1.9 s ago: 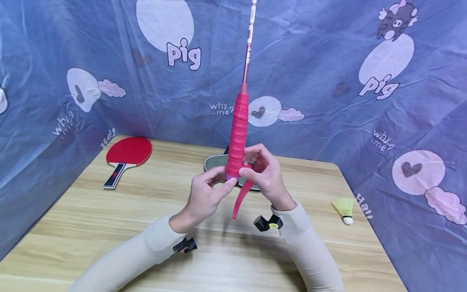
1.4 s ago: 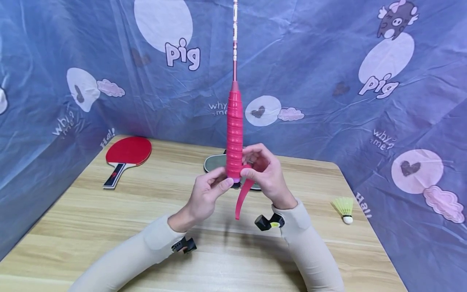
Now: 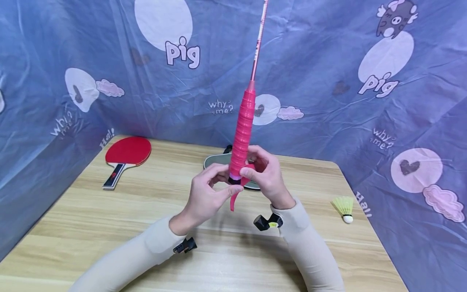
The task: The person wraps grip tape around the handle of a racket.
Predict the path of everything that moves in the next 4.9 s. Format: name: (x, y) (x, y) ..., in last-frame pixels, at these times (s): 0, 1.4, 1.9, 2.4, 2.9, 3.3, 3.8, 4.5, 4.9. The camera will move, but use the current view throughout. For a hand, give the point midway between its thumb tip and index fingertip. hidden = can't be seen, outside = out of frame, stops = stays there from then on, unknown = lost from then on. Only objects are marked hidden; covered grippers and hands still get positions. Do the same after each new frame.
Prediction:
pink badminton racket: (250, 89) (245, 88) (249, 86) (256, 89) (241, 84) (247, 83) (246, 84) (232, 89) (235, 88)
pink grip tape: (240, 151) (236, 151) (239, 149) (240, 148) (232, 146) (235, 146) (236, 146) (229, 149) (227, 148)
left hand: (242, 179) (238, 181) (240, 180) (240, 176) (236, 174) (237, 171) (236, 167) (233, 167) (231, 164)
right hand: (243, 160) (243, 164) (243, 164) (241, 163) (241, 170) (241, 166) (242, 165) (236, 168) (236, 167)

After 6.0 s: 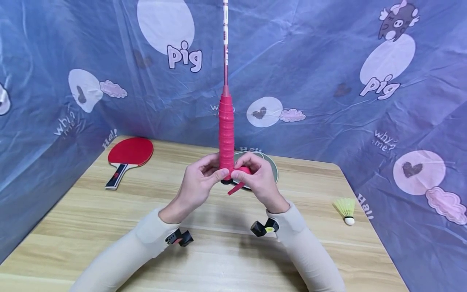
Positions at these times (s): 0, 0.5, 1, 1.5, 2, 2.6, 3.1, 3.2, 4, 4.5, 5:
pink badminton racket: (226, 93) (229, 96) (217, 95) (215, 95) (225, 99) (217, 96) (216, 97) (220, 96) (238, 97) (221, 95) (211, 95)
right hand: (236, 171) (236, 175) (237, 174) (236, 174) (231, 179) (235, 177) stops

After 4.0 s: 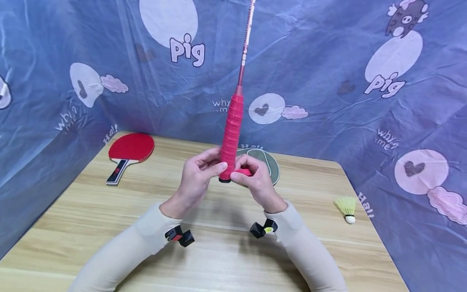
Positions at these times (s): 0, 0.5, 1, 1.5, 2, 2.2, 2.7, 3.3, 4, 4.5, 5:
pink badminton racket: (238, 93) (221, 91) (210, 91) (210, 95) (230, 92) (219, 93) (206, 98) (214, 96) (222, 96) (214, 98) (209, 98)
pink grip tape: (230, 146) (221, 144) (220, 144) (220, 146) (227, 144) (224, 143) (218, 146) (221, 144) (224, 143) (219, 144) (217, 143)

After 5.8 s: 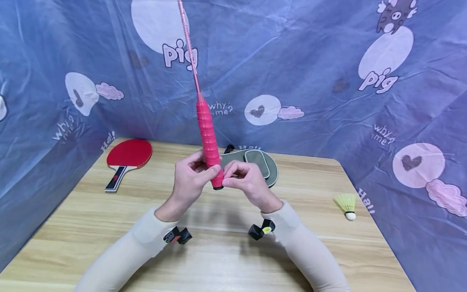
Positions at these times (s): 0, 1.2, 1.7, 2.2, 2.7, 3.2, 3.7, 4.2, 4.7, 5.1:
pink badminton racket: (201, 101) (208, 104) (216, 108) (224, 113) (274, 113) (269, 154) (249, 179) (235, 204) (233, 213) (233, 216)
pink grip tape: (210, 146) (215, 153) (219, 158) (222, 158) (226, 173) (198, 191) (165, 200) (151, 214) stops
left hand: (223, 161) (227, 170) (231, 176) (230, 177) (225, 189) (187, 204) (152, 208) (136, 221) (138, 220) (139, 218)
right hand: (226, 183) (226, 185) (224, 187) (228, 175) (315, 123) unknown

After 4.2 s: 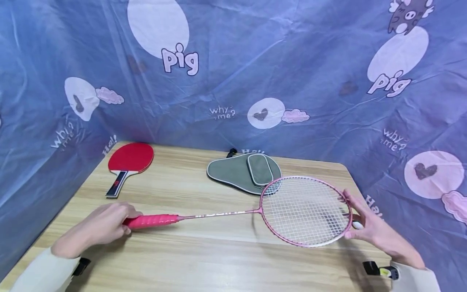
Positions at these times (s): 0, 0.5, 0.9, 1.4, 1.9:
pink badminton racket: (237, 213) (235, 221) stops
right hand: (353, 215) (337, 232) (334, 237) (332, 242) (331, 241)

